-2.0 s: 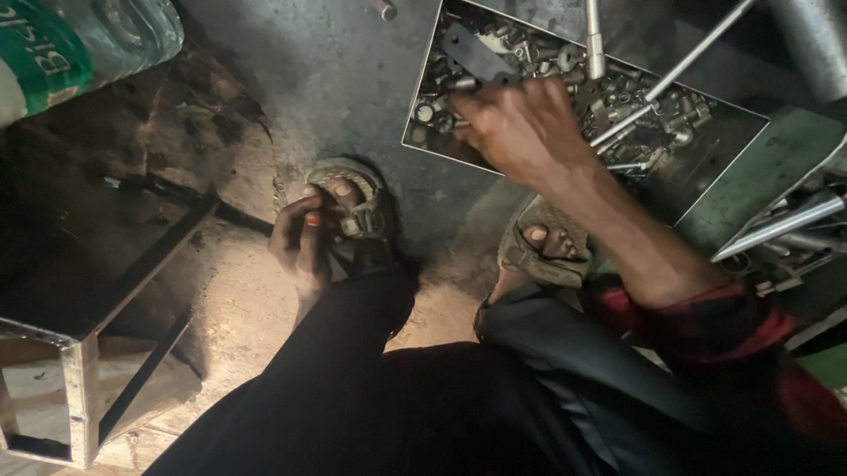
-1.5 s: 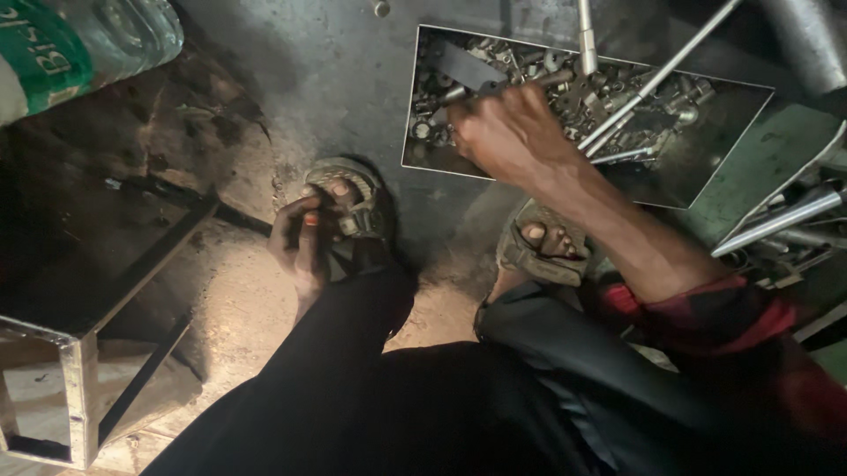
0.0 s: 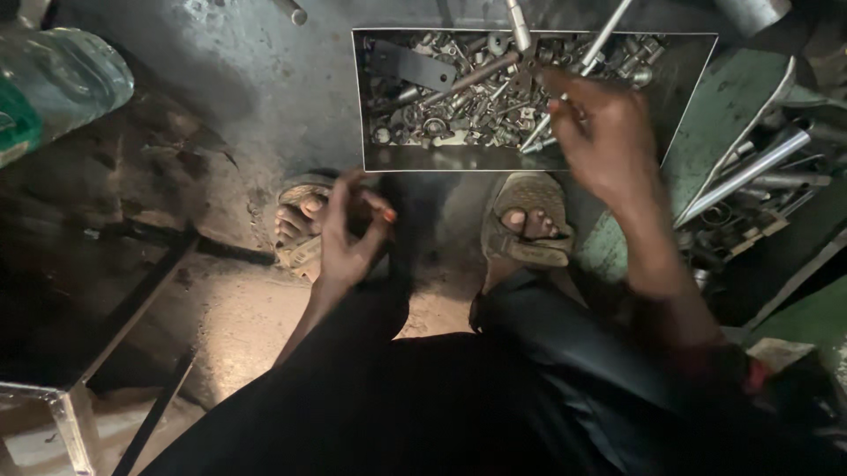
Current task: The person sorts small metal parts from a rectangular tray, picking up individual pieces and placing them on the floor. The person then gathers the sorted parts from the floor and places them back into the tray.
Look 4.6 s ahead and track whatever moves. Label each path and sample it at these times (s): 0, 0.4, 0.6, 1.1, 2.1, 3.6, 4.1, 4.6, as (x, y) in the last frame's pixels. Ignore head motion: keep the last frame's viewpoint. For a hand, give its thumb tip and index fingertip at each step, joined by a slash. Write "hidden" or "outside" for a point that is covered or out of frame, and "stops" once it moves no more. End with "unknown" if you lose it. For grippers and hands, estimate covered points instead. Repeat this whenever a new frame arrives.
left hand: (382, 214)/(368, 169) (388, 211)/(362, 162) (389, 207)/(357, 150) (385, 210)/(351, 150) stops
right hand: (553, 105)/(542, 71) (532, 116)/(524, 69) (506, 129)/(482, 95) (571, 99)/(570, 66) (594, 80)/(600, 59) (654, 65)/(631, 88) (572, 74)/(583, 72) (559, 84)/(571, 68)

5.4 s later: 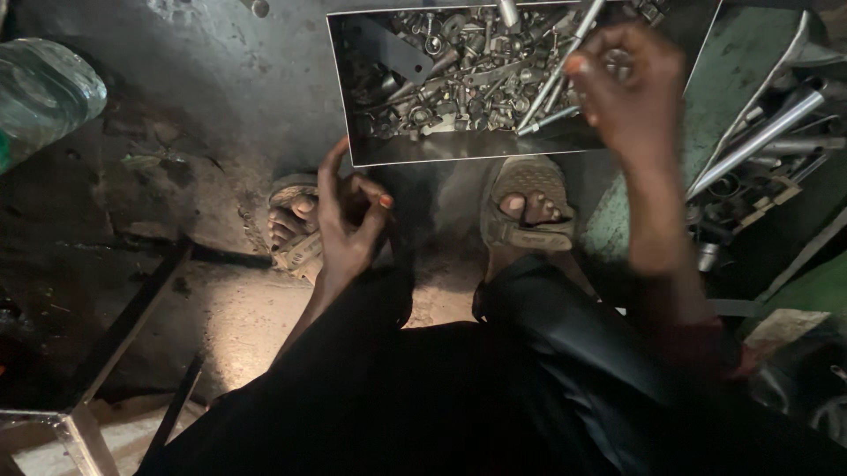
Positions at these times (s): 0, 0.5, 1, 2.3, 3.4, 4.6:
rectangular metal parts tray: (516, 79) (516, 79) (516, 79) (516, 79) (499, 80) (501, 80)
bunch of small bolts: (615, 63) (465, 209) hidden (455, 171) stops
right hand: (574, 60)/(581, 63) (449, 225)/(440, 214) (476, 217)/(436, 186) (601, 89)/(595, 73) (603, 35)/(619, 10) (590, 55)/(585, 49)

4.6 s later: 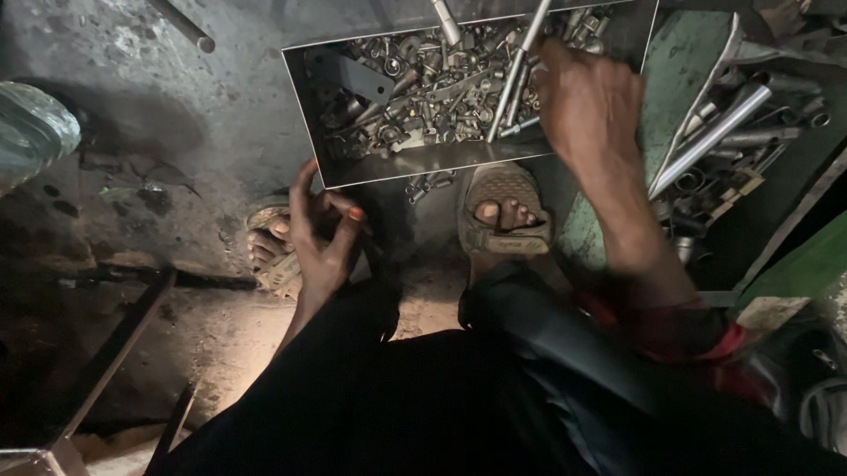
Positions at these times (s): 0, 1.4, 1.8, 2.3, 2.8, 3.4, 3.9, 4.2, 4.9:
thin metal rod: hidden (511, 80) (718, 136) hidden hidden hidden hidden hidden hidden
left hand: (354, 218)/(313, 161) (358, 206)/(312, 156) (354, 207)/(314, 155) (356, 207)/(316, 152) (357, 207)/(316, 146) (363, 200)/(322, 146) (367, 194)/(325, 145) (373, 194)/(333, 142) (373, 199)/(334, 148)
right hand: (557, 63)/(552, 57) (507, 77)/(511, 66) (684, 115)/(657, 115) (583, 67)/(597, 96) (589, 41)/(604, 85) (633, 85)/(643, 76) (709, 134)/(717, 155) (676, 95)/(700, 91) (566, 80)/(593, 91)

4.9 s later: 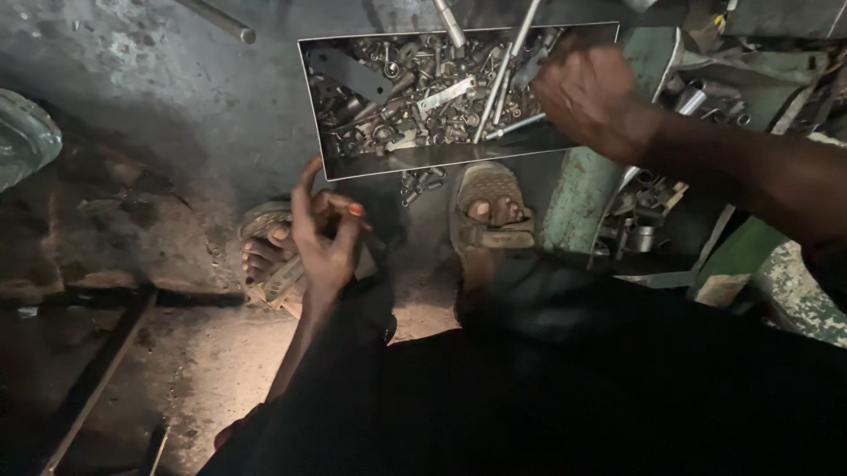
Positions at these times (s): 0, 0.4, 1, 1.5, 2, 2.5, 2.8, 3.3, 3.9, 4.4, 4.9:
handful of short bolts: hidden hidden hidden (526, 166) (466, 191) (442, 176) (435, 185) stops
long silver bolt: (519, 124) (519, 124) (519, 124) (519, 124) (519, 124) (519, 124) (519, 124) (524, 122) (501, 50) (501, 50) hidden
right hand: (532, 92)/(556, 101) (539, 79)/(574, 100) (550, 84)/(567, 92) (528, 150)/(524, 162) (458, 216)/(447, 193) (470, 204)/(453, 173) (493, 202)/(476, 183) (588, 138)/(547, 123) (563, 107)/(558, 95) (549, 86)/(544, 70) (551, 106)/(554, 92)

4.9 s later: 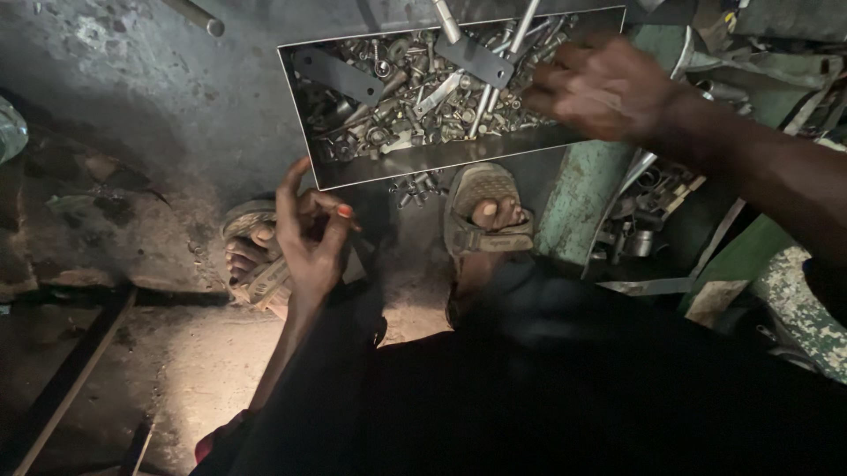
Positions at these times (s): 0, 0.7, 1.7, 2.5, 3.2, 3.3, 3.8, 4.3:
blue-tipped bolt: hidden hidden hidden (534, 113) (503, 118) (498, 128) (454, 207) (442, 177)
left hand: (343, 209)/(305, 157) (347, 205)/(309, 156) (351, 204)/(313, 157) (350, 208)/(310, 157) (347, 208)/(311, 154) (350, 206)/(312, 152) (359, 201)/(318, 152) (357, 203)/(318, 153)
right hand: (549, 105)/(553, 91) (558, 102)/(586, 87) (540, 105)/(560, 107) (550, 97)/(532, 101) (531, 97)/(497, 102) (527, 110)/(490, 112) (483, 209)/(447, 191) (485, 211)/(461, 176)

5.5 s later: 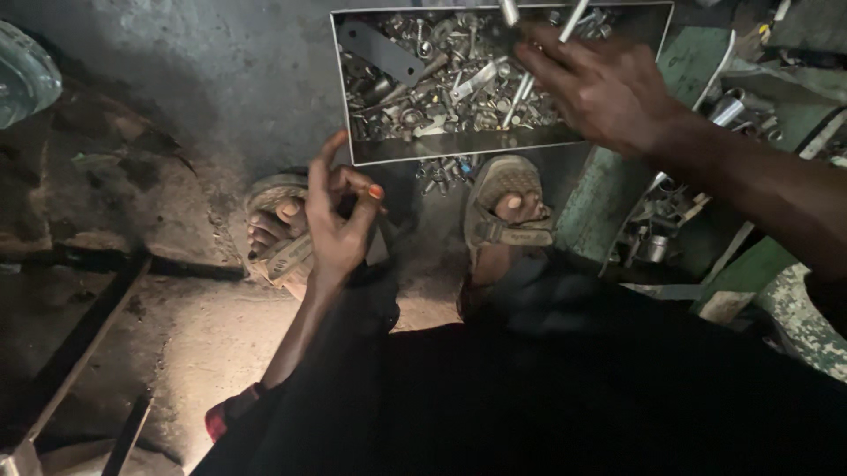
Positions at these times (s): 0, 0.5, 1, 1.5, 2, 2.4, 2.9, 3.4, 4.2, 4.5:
dark flat metal plate: (521, 40) (616, 122) (514, 138) (482, 131) (542, 64) (405, 99) (419, 85) (418, 150) (520, 99) (532, 71)
left hand: (373, 190)/(339, 133) (366, 200)/(329, 135) (355, 212)/(314, 153) (354, 221)/(319, 167) (360, 224)/(329, 168) (365, 221)/(335, 164) (368, 207)/(342, 161) (363, 208)/(339, 164) (363, 210)/(338, 164) (356, 208)/(335, 167)
right hand: (558, 100)/(528, 51) (670, 145)/(638, 124) (536, 156)/(524, 141) (510, 141)/(499, 133) (551, 106)/(547, 86) (454, 135)/(432, 144) (492, 117)/(455, 119) (482, 141)/(456, 144) (556, 127)/(549, 110) (540, 111)/(539, 104)

